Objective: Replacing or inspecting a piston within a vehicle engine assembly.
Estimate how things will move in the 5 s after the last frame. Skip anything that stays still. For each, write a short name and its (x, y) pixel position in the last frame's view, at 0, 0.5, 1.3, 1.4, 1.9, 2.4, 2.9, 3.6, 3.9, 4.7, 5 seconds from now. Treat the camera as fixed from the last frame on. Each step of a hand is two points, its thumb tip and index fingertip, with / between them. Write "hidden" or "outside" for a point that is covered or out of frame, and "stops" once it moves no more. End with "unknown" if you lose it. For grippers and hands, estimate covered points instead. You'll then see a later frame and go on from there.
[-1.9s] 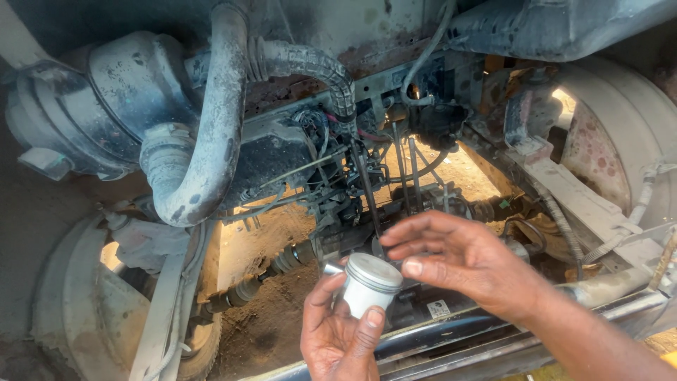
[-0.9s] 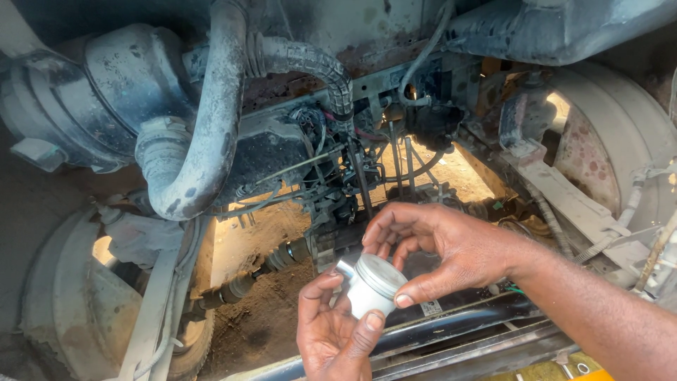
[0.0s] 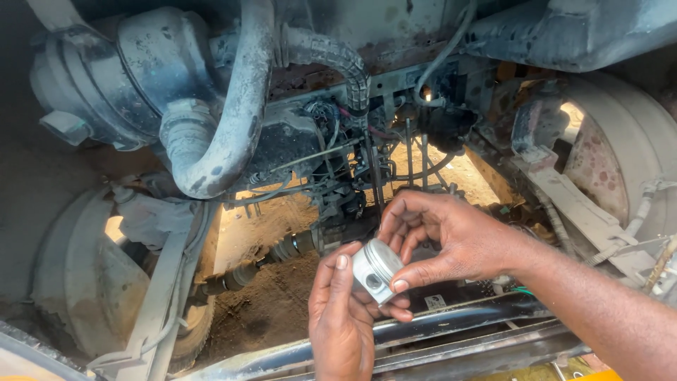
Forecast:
silver piston with wrist pin: (378, 270) (373, 272) (372, 275) (372, 275) (372, 281) (369, 276) (368, 275) (365, 271) (363, 272) (353, 271) (363, 271)
left hand: (338, 261)/(361, 246) (332, 251)/(366, 245) (336, 250)/(372, 254) (337, 250)/(372, 254) (334, 253)/(374, 257) (333, 257)/(369, 247) (331, 253)/(373, 244) (329, 256)/(365, 249) (327, 257)/(366, 248) (316, 258)/(355, 251) (330, 263)/(373, 261)
right hand: (398, 282)/(383, 237) (396, 292)/(377, 244) (400, 296)/(377, 252) (403, 295)/(375, 254) (402, 289)/(345, 264) (395, 296)/(328, 237) (390, 295)/(331, 230) (404, 282)/(340, 215) (393, 298)/(331, 220) (409, 266)/(394, 240) (404, 273)/(390, 261)

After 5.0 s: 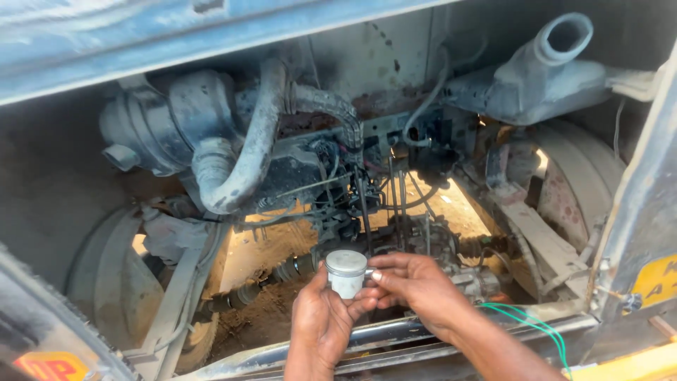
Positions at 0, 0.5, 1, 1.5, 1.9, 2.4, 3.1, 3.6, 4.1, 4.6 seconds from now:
silver piston with wrist pin: (346, 273) (352, 282) (373, 256) (441, 174) (394, 150) (366, 172) (365, 221) (367, 233) stops
left hand: (320, 266)/(355, 266) (328, 275)/(358, 271) (331, 246)/(371, 248) (392, 275)/(374, 245) (375, 253)/(362, 246) (364, 247)/(367, 233) (339, 210)/(356, 224) (349, 219)/(359, 230) stops
right hand: (378, 274)/(369, 266) (380, 281)/(373, 273) (407, 256)/(398, 244) (468, 185)/(462, 176) (417, 163)/(414, 155) (395, 175)/(389, 167) (391, 211)/(385, 208) (391, 223)/(383, 223) stops

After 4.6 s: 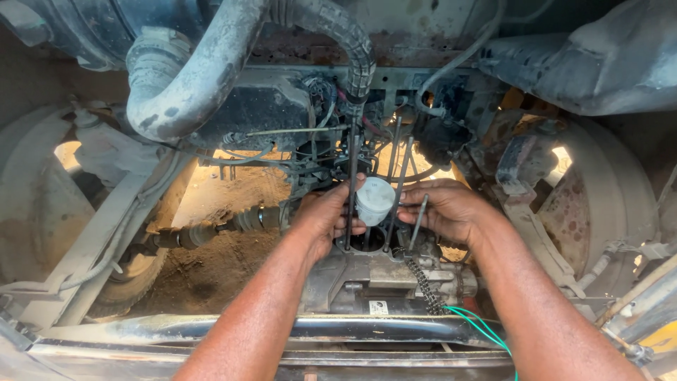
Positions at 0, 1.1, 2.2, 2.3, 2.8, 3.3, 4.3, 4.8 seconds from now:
silver piston with wrist pin: (373, 201) (374, 202) (374, 207) (373, 207) (372, 210) stops
left hand: (360, 180)/(360, 195) (355, 179)/(359, 197) (361, 180)/(359, 201) (359, 181)/(358, 201) (359, 187)/(351, 204) (358, 194)/(360, 203) stops
right hand: (404, 194)/(397, 193) (407, 194)/(401, 196) (406, 199)/(400, 199) (405, 200)/(398, 200) (407, 202)/(399, 201) (404, 210)/(398, 207) (400, 207)/(396, 208) (400, 204)/(398, 207)

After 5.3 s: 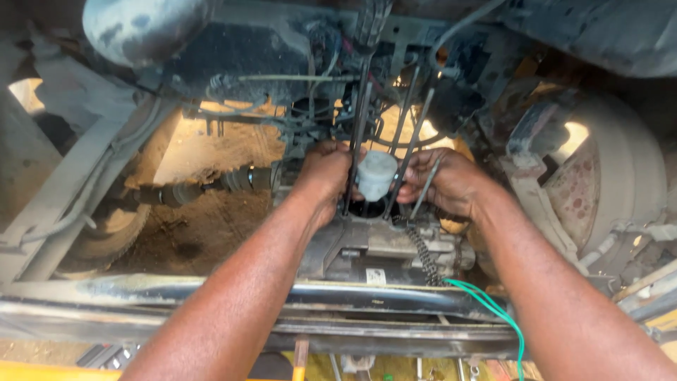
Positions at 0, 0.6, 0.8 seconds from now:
right hand: (405, 168)/(399, 171) (420, 146)/(414, 147) (424, 140)/(415, 143)

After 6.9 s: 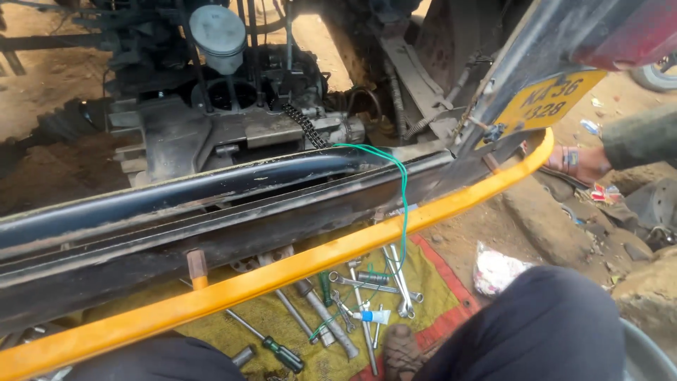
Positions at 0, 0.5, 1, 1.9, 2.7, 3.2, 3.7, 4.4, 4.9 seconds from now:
silver piston with wrist pin: (219, 38) (219, 38) (219, 38) (197, 68) (213, 81) (218, 95) (209, 94) (224, 108) (224, 108)
green wire: (400, 169) (400, 169) (400, 169) (400, 169) (400, 169) (400, 169) (400, 169) (369, 165) (336, 94)
timing chain: (305, 126) (305, 126) (305, 126) (305, 126) (305, 126) (305, 126) (305, 126) (295, 118) (256, 26)

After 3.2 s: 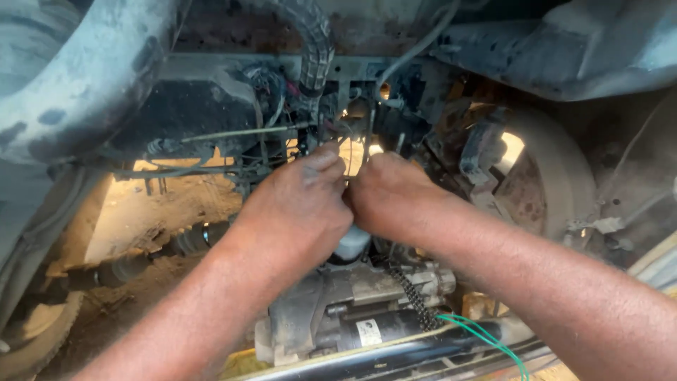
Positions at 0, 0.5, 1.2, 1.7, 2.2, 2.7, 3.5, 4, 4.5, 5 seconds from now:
silver piston with wrist pin: (351, 242) (360, 261) (353, 253) stops
green wire: (487, 337) (487, 337) (501, 326) (459, 240) (436, 258) (440, 284) (446, 267) stops
timing chain: (414, 297) (414, 297) (439, 289) (408, 201) (372, 208) stops
left hand: (321, 220)/(315, 216) (336, 234)/(324, 242) (267, 343)/(244, 354) (269, 328)/(247, 335) (268, 323)/(244, 330) (267, 320)/(250, 329) (355, 359)/(350, 345) (462, 366)/(441, 339) (438, 289)/(436, 204) (434, 281)/(449, 198)
right hand: (364, 207)/(369, 208) (414, 260)/(383, 238) (446, 274)/(446, 301) (382, 119)/(396, 145) (394, 146)/(391, 156) (431, 251)/(418, 206) (450, 378)/(417, 323) (494, 367)/(473, 340) (498, 319)/(483, 309) (495, 283)/(476, 271)

